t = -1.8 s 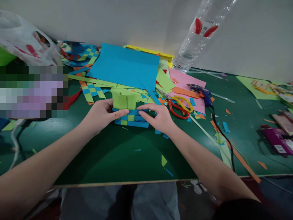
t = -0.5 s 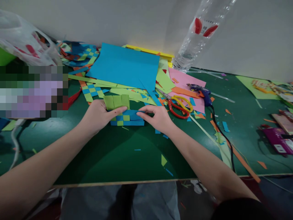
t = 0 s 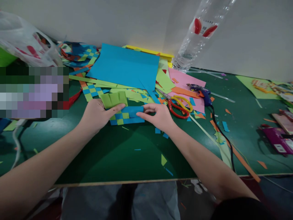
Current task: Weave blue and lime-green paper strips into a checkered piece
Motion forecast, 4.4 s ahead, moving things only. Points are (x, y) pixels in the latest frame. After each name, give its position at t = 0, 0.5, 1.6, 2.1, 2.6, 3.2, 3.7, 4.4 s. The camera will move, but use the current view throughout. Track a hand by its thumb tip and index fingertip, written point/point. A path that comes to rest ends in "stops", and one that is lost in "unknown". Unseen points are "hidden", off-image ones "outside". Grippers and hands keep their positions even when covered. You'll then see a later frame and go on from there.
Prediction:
blue and lime-green woven paper piece: (123, 112) (122, 111) (126, 116) (132, 112) (133, 113) (134, 121) (131, 123) (132, 123)
right hand: (136, 115)/(139, 113) (134, 116)/(144, 120) (141, 111)/(136, 109) (137, 112)/(140, 115) (139, 109)/(142, 107) (139, 109)/(143, 112) (137, 112)/(139, 106) (138, 110)/(138, 113)

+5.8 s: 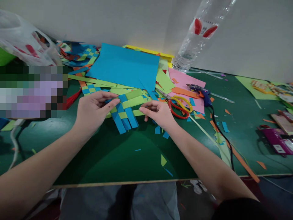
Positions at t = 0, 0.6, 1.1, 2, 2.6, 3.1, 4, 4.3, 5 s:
blue and lime-green woven paper piece: (126, 110) (127, 111) (127, 112) (129, 112) (129, 113) (129, 112) (132, 124) stops
left hand: (120, 101)/(117, 97) (121, 102)/(120, 99) (122, 103)/(120, 100) (123, 104)/(122, 101) (123, 104)/(123, 98) (122, 103)/(126, 95) (130, 111)/(132, 101) (130, 122)/(132, 107) (133, 129)/(136, 97)
right hand: (138, 111)/(140, 109) (139, 110)/(142, 113) (139, 110)/(143, 112) (135, 112)/(143, 122) (137, 110)/(144, 120) (136, 110)/(145, 121) (143, 108)/(143, 108) (140, 116)/(138, 116) (140, 118)/(140, 120)

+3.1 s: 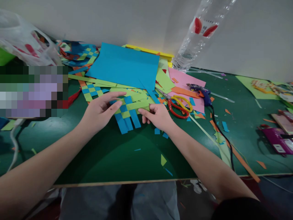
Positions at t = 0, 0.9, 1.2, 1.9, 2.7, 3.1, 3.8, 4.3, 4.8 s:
blue and lime-green woven paper piece: (129, 111) (132, 123) (132, 124) (132, 124) (133, 123) (132, 123) (132, 123) (133, 123) (133, 120)
left hand: (122, 102)/(126, 95) (130, 110)/(131, 101) (130, 122)/(132, 106) (133, 128)/(136, 97) (133, 128)/(135, 104) (126, 133)/(133, 107) (124, 129)/(130, 111) (123, 128)/(127, 120) (124, 124)/(126, 117)
right hand: (136, 109)/(145, 121) (143, 107)/(143, 107) (139, 115)/(138, 116) (139, 118)/(140, 119) (140, 122)/(139, 116) (139, 131)/(137, 116) (139, 132)/(136, 116) (138, 131)/(135, 115) (139, 127)/(136, 111)

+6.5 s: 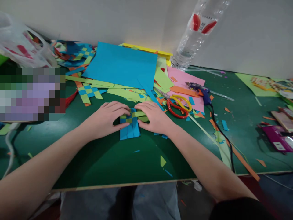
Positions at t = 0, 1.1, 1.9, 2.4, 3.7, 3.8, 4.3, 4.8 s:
left hand: (130, 124)/(129, 117) (128, 120)/(129, 114) (126, 118)/(129, 114) stops
right hand: (138, 120)/(134, 109) (139, 115)/(136, 113) stops

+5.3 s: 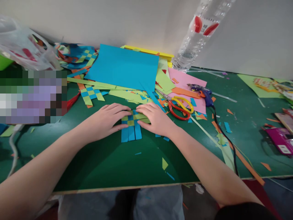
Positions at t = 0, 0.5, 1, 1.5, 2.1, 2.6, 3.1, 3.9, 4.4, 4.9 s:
left hand: (129, 127)/(132, 116) (127, 120)/(132, 116) (128, 123)/(132, 116) stops
right hand: (137, 122)/(134, 113) (137, 120)/(135, 113) (140, 118)/(135, 112) (139, 118)/(135, 112) (140, 118)/(134, 111) (140, 118)/(134, 112) (140, 118)/(134, 112) (145, 111)/(138, 110) (148, 106)/(154, 116) (138, 119)/(134, 116)

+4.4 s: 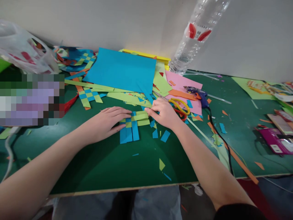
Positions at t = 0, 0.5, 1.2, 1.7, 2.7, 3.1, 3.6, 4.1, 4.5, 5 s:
dark blue hot glue gun: (199, 95) (199, 95) (199, 95) (199, 95) (203, 92) (200, 84) (167, 88) (162, 96) (158, 97) (156, 98)
left hand: (127, 125)/(132, 118) (127, 124)/(129, 116) (123, 117)/(124, 118) (122, 117)/(125, 116) (123, 117)/(126, 117) (122, 117)/(126, 117) (122, 115)/(125, 116) (122, 116)/(124, 116) stops
right hand: (145, 108)/(152, 118) (136, 121)/(131, 117) (137, 119)/(132, 117) (184, 86)/(180, 87) (207, 98)/(207, 97) (205, 93)/(205, 89) (169, 97)/(174, 90) (164, 108)/(169, 97) (162, 108)/(165, 97) (162, 109)/(163, 97)

